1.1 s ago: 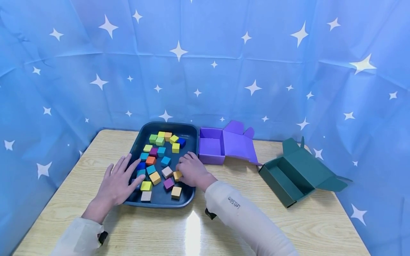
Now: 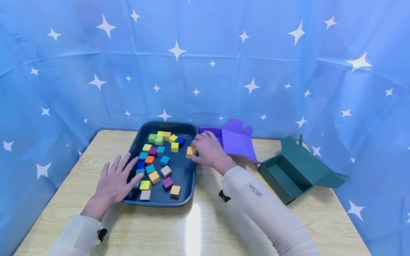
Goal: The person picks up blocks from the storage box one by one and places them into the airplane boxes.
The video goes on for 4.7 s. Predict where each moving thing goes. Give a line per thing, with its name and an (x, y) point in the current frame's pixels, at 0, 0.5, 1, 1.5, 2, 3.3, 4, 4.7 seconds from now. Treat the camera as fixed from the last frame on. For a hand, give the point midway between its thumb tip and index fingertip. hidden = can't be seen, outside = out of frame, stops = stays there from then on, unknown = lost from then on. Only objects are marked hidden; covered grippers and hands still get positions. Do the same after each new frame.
light orange wooden cube: (190, 152) (207, 144) (207, 141) (204, 137) stops
right hand: (197, 153) (213, 146) (214, 144) (212, 139) (210, 139) (206, 135) (182, 156) (179, 191)

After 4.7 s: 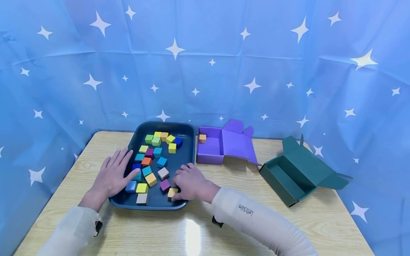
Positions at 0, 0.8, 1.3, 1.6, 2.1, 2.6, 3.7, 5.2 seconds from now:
light orange wooden cube: (172, 193) (174, 189) (182, 164) (192, 152) (206, 142) (214, 141) (210, 141) (209, 138)
left hand: (139, 161) (139, 161) (135, 174) (135, 182) unknown
right hand: (178, 195) (179, 191) (188, 165) (198, 154) (213, 143) (220, 142) (219, 141) (212, 136)

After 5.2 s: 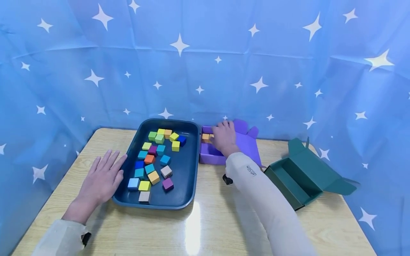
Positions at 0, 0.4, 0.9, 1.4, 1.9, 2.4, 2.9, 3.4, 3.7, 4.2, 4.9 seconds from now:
purple wooden cube: (168, 185) (168, 185) (168, 185) (167, 184) (167, 184) (172, 178) (181, 167) (210, 146) (221, 139) stops
right hand: (216, 136) (196, 144) (173, 178) (170, 185) (171, 186) (176, 179) (186, 167) (215, 146) (225, 140) stops

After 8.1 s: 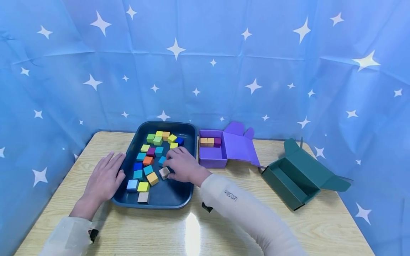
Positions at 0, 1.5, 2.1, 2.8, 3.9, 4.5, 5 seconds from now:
pale beige wooden cube: (165, 173) (180, 153) (208, 147) (203, 147) stops
right hand: (170, 172) (187, 154) (215, 150) (212, 149) (211, 147) (199, 138) (174, 157)

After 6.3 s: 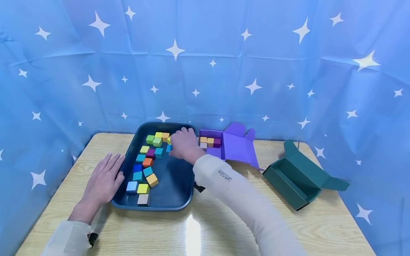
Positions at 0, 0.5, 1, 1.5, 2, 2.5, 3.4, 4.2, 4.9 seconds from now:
teal wooden cube: (170, 149) (195, 135) (211, 140) (211, 146) (209, 149) (209, 148) hidden (210, 147) (210, 147)
right hand: (177, 152) (201, 139) (216, 141) (217, 148) (216, 150) (216, 149) (209, 143) (158, 179) (156, 184)

